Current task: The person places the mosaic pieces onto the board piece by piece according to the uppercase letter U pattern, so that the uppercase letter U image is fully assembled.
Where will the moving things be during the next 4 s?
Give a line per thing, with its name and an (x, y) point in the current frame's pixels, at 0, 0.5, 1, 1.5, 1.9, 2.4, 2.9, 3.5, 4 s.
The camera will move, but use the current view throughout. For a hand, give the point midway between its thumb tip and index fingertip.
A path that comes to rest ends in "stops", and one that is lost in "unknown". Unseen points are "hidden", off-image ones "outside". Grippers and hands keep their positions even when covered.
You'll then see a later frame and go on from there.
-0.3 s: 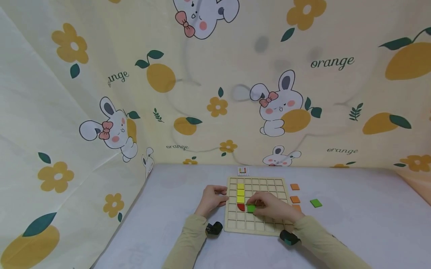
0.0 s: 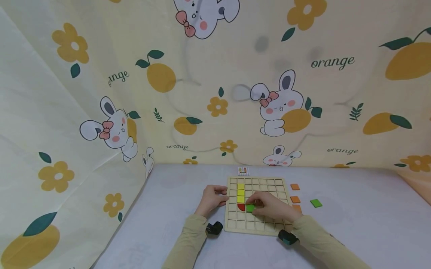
right hand: (252, 207) (252, 206) (255, 203) (273, 194) (294, 191) (311, 197) (316, 203) stops

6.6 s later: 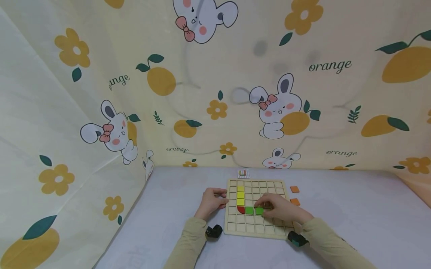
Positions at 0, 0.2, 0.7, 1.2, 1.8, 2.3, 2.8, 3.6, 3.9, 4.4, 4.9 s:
right hand: (261, 210) (261, 210) (260, 210) (260, 210) (266, 203) (288, 202) (307, 213) (318, 227) stops

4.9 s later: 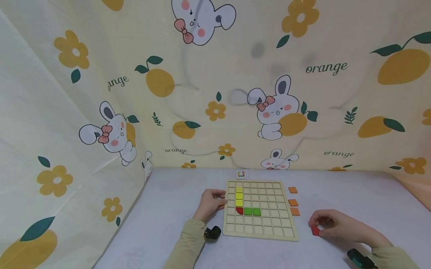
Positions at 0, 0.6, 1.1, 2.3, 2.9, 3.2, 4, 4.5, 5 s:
red quarter-circle tile: (315, 230) (317, 229) (309, 218) (270, 213) (267, 210) stops
right hand: (316, 229) (318, 225) (308, 215) (274, 208) (271, 206) (271, 207) (269, 210) stops

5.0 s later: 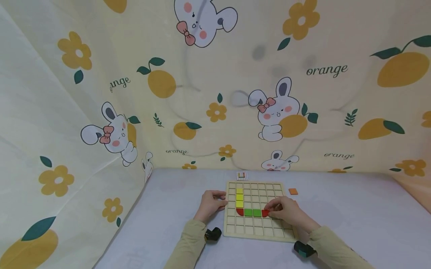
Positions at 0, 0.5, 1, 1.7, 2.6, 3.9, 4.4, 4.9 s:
orange square tile: (295, 213) (295, 213) (295, 213) (295, 213) (295, 213) (270, 208) (267, 206) (265, 206)
right hand: (270, 212) (274, 207) (294, 199) (301, 212) (300, 213) (274, 207) (271, 205) (270, 204)

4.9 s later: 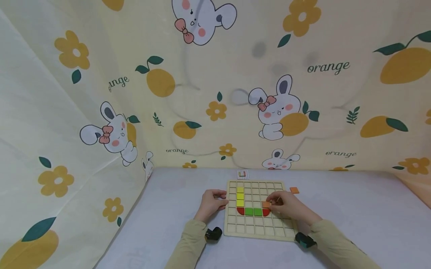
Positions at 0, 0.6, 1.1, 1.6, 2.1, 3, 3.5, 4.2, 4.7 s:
right hand: (271, 204) (271, 204) (271, 204) (271, 204) (276, 199) (297, 200) (298, 203) stops

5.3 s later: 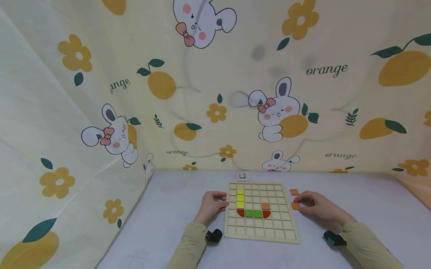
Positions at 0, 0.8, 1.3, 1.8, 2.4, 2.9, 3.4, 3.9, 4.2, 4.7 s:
orange square tile: (296, 205) (286, 200) (272, 199) (266, 199) stops
right hand: (299, 206) (289, 199) (275, 198) (269, 198) (268, 197) (268, 197) (270, 197) (271, 195) (279, 191) (293, 191)

